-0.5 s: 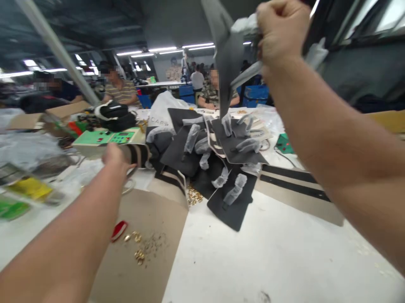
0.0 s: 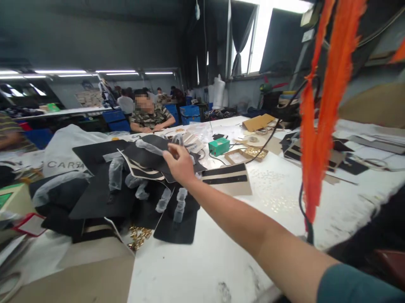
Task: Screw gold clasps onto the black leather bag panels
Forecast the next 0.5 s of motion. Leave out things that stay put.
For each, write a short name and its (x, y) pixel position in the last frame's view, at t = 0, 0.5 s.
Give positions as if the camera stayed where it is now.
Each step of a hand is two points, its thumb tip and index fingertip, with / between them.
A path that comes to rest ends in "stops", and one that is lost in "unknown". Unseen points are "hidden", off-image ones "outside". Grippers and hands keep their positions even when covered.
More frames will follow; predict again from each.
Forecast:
black leather bag panel with wrapped handle: (154, 157) (162, 193)
right hand: (163, 153)/(166, 148) outside

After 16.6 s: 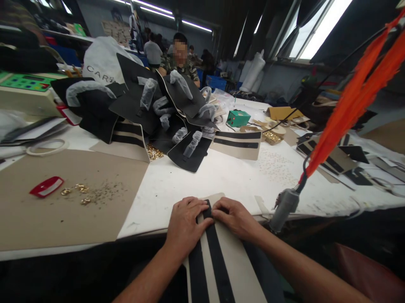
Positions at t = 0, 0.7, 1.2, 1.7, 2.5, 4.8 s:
grey electric screwdriver: (284, 210) (284, 210) (284, 210) (284, 210) (257, 183) hidden
right hand: (214, 211)/(214, 216) (210, 212)/(210, 214) (212, 211)/(212, 213) (242, 212)/(240, 217) (235, 188)/(237, 190) unknown

